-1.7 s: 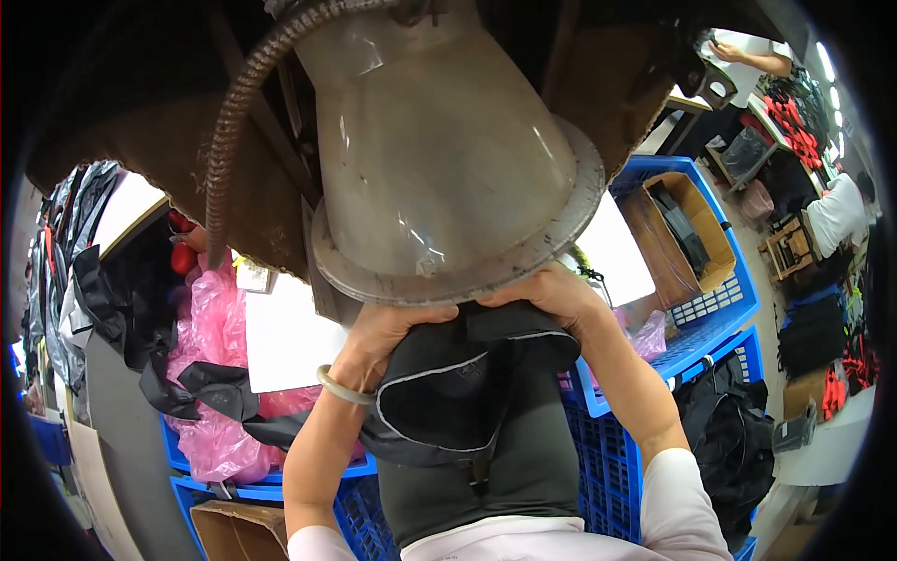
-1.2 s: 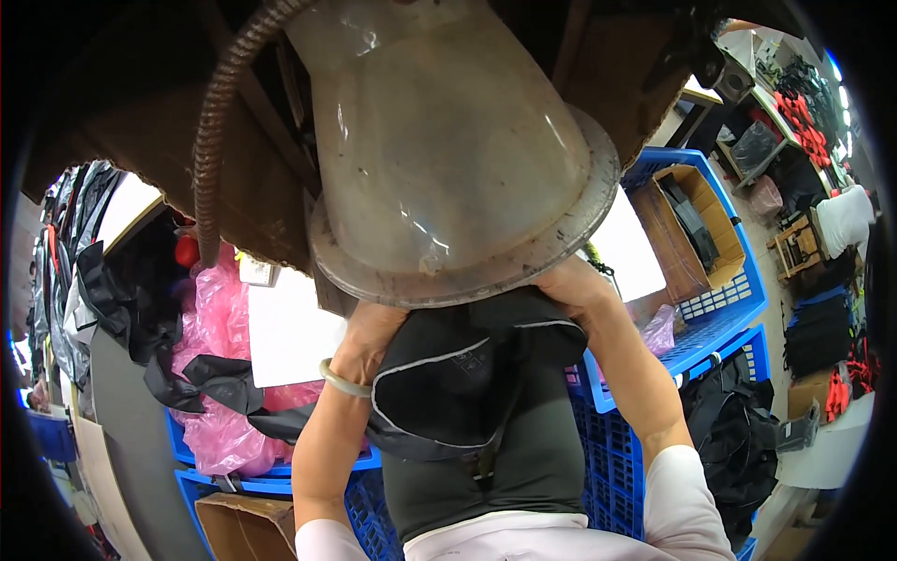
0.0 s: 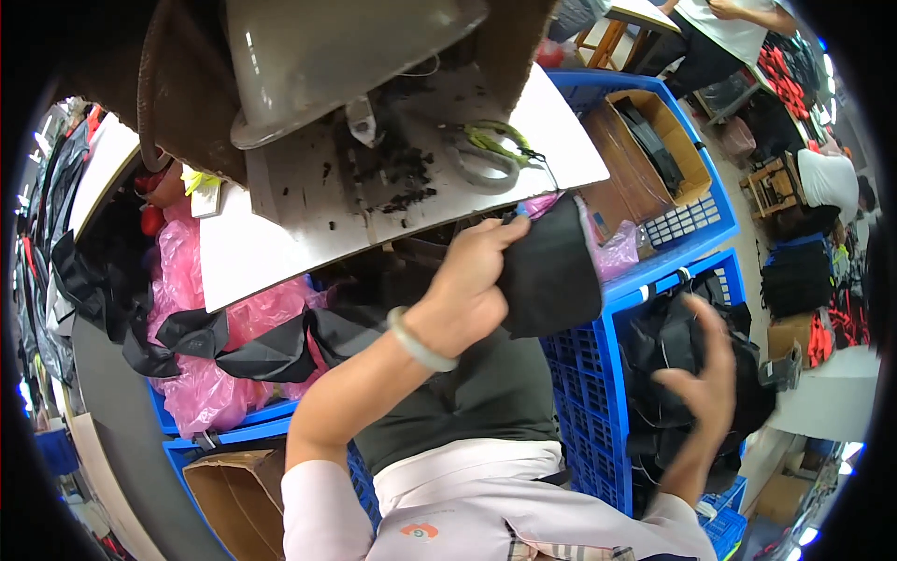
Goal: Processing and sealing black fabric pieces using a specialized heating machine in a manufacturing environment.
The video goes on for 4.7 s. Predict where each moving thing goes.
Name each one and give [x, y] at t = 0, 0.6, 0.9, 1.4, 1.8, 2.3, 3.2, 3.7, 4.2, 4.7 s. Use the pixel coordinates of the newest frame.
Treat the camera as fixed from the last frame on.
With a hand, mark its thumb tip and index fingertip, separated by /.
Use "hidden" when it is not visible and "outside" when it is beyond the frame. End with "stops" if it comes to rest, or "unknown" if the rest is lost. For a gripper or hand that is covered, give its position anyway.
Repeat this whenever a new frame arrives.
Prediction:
black fabric piece with grey edge: [549, 273] [700, 369] [558, 384] [485, 322] [467, 312] [459, 236] [425, 192] [446, 199] [467, 197] [692, 366]
black fabric piece with grey edge: [266, 353] [397, 394] [361, 326] [324, 328] [322, 317] [374, 294] [366, 260] [361, 247] [362, 256] [577, 288]
left hand: [517, 219]/[529, 220] [646, 420]/[638, 410] [525, 385]/[520, 364] [450, 320]/[451, 311] [421, 282]/[415, 247] [403, 254]/[398, 238] [363, 194]/[359, 164] [367, 176]/[366, 150] [344, 186]/[349, 166] [549, 225]/[564, 235]
right hand: [660, 374]/[694, 306] [745, 274]/[767, 239] [587, 377]/[558, 330] [529, 277]/[534, 264] [451, 284]/[450, 260] [431, 234]/[432, 216] [410, 154]/[386, 127] [401, 151]/[389, 141] [445, 148]/[435, 134] [587, 357]/[613, 297]

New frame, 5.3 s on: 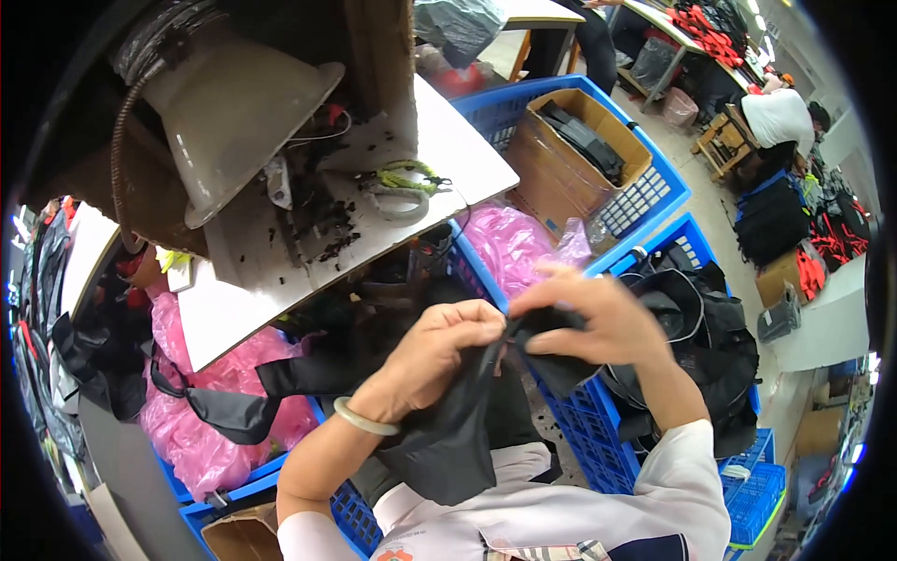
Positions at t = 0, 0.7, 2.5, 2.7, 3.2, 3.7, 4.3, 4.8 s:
scissors with green and grey wrapped handles: [398, 189] [398, 189] [398, 189] [398, 189] [419, 247] [419, 328] [423, 200] [404, 181]
black fabric piece with grey edge: [469, 414] [448, 309] [635, 304] [657, 273] stops
black fabric piece with grey edge: [308, 374] [340, 353] [320, 363] [368, 346] [367, 367] [373, 366] [315, 293] [402, 270]
left hand: [499, 327]/[506, 335] [357, 298]/[354, 292] [295, 316]/[300, 303] [340, 313]/[347, 305] [337, 319]/[335, 315] [348, 314]/[346, 308] [290, 224]/[287, 218] [335, 231]/[346, 234]
right hand: [542, 324]/[543, 287] [372, 281]/[375, 274] [642, 253]/[642, 245] [563, 261]/[563, 237] [428, 270]/[429, 236] [412, 365]/[435, 328] [432, 209]/[452, 190] [396, 338]/[393, 288]

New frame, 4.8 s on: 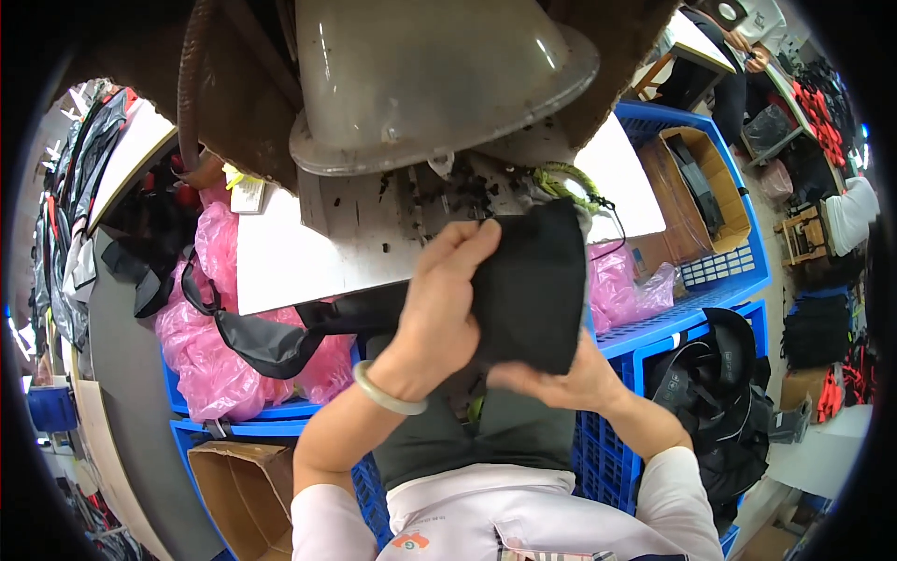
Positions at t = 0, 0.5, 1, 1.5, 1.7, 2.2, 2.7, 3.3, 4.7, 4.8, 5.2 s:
black fabric piece with grey edge: [533, 288] [725, 431] [577, 390] [532, 301] [522, 258] [520, 233] [514, 231] [675, 317] [770, 420] [770, 420] [725, 375]
black fabric piece with grey edge: [266, 344] [424, 400] [449, 397] [422, 318] [408, 287] [410, 263] [404, 249] [424, 315] [528, 408] [499, 366] [499, 324]
black fabric piece with grey edge: hidden hidden hidden hidden hidden hidden hidden hidden [454, 423] [410, 411] [450, 403]
left hand: [485, 227]/[492, 232] [701, 432]/[678, 445] [526, 332]/[518, 327] [453, 271]/[453, 253] [444, 234]/[444, 210] [435, 202]/[432, 175] [413, 187]/[413, 165] [411, 255]/[411, 248] [479, 364]/[473, 359] [433, 372]/[425, 370] [478, 357]/[470, 352]
right hand: [515, 369]/[526, 312] [779, 291]/[795, 272] [557, 336]/[562, 321] [489, 257]/[481, 250] [477, 211]/[467, 213] [475, 183]/[458, 176] [471, 166]/[458, 160] [655, 265]/[646, 246] [544, 374]/[555, 347] [545, 426]/[552, 386] [650, 435]/[671, 402]

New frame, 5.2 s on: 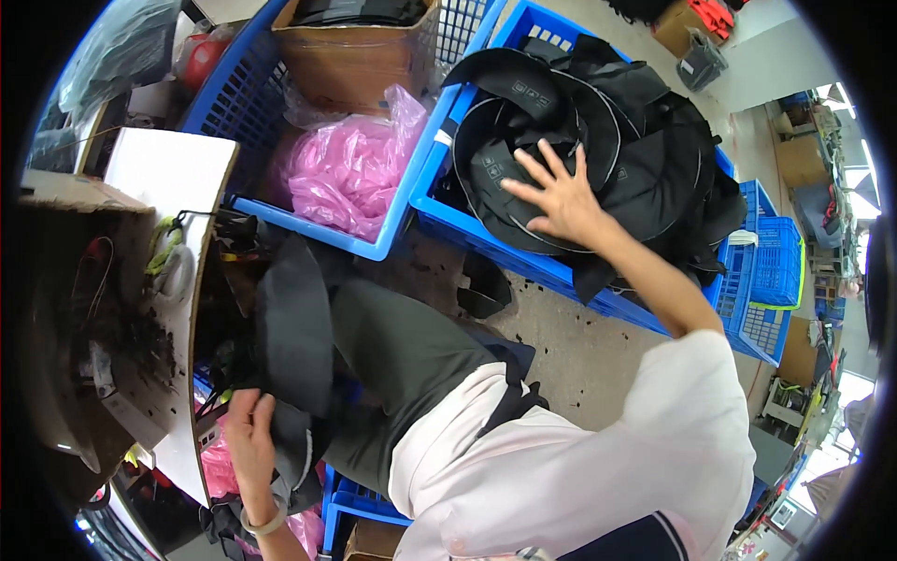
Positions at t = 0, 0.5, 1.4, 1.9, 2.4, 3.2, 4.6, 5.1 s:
black fabric piece with grey edge: [526, 105] [509, 148] [488, 148] [488, 148] [488, 148] [488, 148] hidden hidden
black fabric piece with grey edge: [297, 330] [313, 307] [330, 341] [333, 329] [340, 334] [331, 344] [247, 296] [323, 242]
black fabric piece with grey edge: [292, 449] [331, 417] [363, 421] [382, 413] [371, 471] [258, 461] [192, 421] [194, 437]
black fabric piece with grey edge: [484, 288] [484, 288] [474, 298] [469, 301] [604, 190] hidden hidden hidden
left hand: [266, 403]/[262, 405] [302, 356]/[288, 372] [332, 379]/[321, 384] [345, 380]/[337, 387] [338, 440]/[329, 437] [229, 421]/[228, 417] [147, 385]/[137, 368] [158, 413]/[152, 397]
right hand: [541, 229]/[516, 186] [587, 205]/[577, 179] [488, 319]/[492, 318] [491, 317]/[499, 314] [648, 233]/[660, 221] [227, 415]/[219, 396] [124, 364]/[118, 354] [146, 309]/[149, 295]

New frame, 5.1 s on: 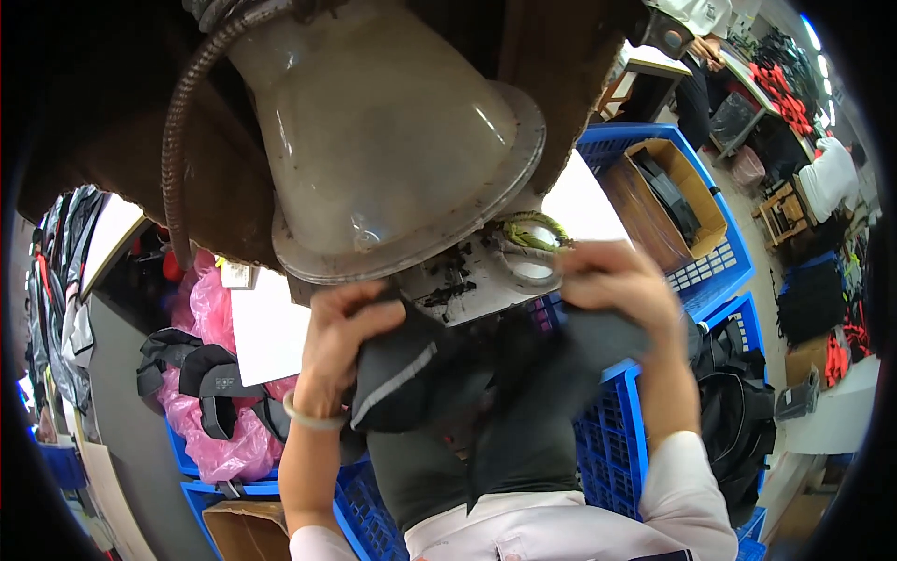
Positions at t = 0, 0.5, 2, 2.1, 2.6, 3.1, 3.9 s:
black fabric piece with grey edge: [589, 351] [698, 363] stops
black fabric piece with grey edge: [406, 372] [470, 437] [414, 341] [418, 342] [691, 358] [606, 492] [515, 407]
black fabric piece with grey edge: hidden hidden hidden hidden [313, 449] [302, 440] [417, 433]
left hand: [395, 313]/[395, 291] [474, 386]/[466, 374] [408, 264]/[402, 240] [408, 266]/[403, 245] [594, 443]/[592, 422] [602, 457]/[603, 450] [454, 389]/[443, 377]
right hand: [588, 297]/[574, 280] [557, 265]/[548, 241] [526, 258]/[544, 230] [521, 255]/[533, 220] [754, 324]/[755, 290] [631, 432]/[618, 411] [475, 370]/[478, 357]

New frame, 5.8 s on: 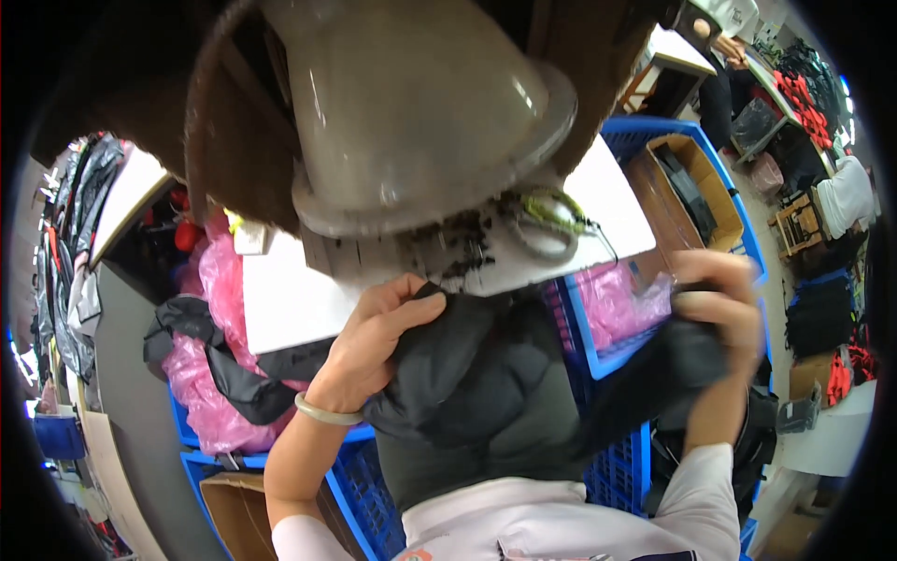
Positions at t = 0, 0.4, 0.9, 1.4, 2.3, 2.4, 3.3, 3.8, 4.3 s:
black fabric piece with grey edge: [670, 372] [693, 405] hidden hidden hidden hidden hidden hidden hidden
black fabric piece with grey edge: [448, 365] [613, 350] [699, 432] [572, 385] [503, 275] [504, 273] [745, 387] [714, 438] [714, 438]
black fabric piece with grey edge: hidden [344, 379] [470, 421] [466, 392] [417, 306] [417, 304] [513, 327] [734, 349] [613, 424]
black fabric piece with grey edge: hidden hidden hidden [289, 404] [289, 404] [289, 404] [289, 404] [339, 411] [454, 410]
left hand: [441, 302]/[446, 301] [599, 297]/[612, 298] [673, 473]/[669, 480] [513, 336]/[509, 330] [430, 238]/[429, 210] [429, 234]/[428, 208] [511, 278]/[515, 276] [607, 436]/[600, 418] [583, 395]/[572, 379]
right hand: [693, 318]/[689, 278] [675, 417]/[700, 369] [743, 334]/[763, 294] [541, 342]/[545, 320] [470, 230]/[447, 201] [470, 229]/[447, 200] [794, 377]/[804, 342] [752, 324]/[754, 300] [602, 379]/[605, 375]

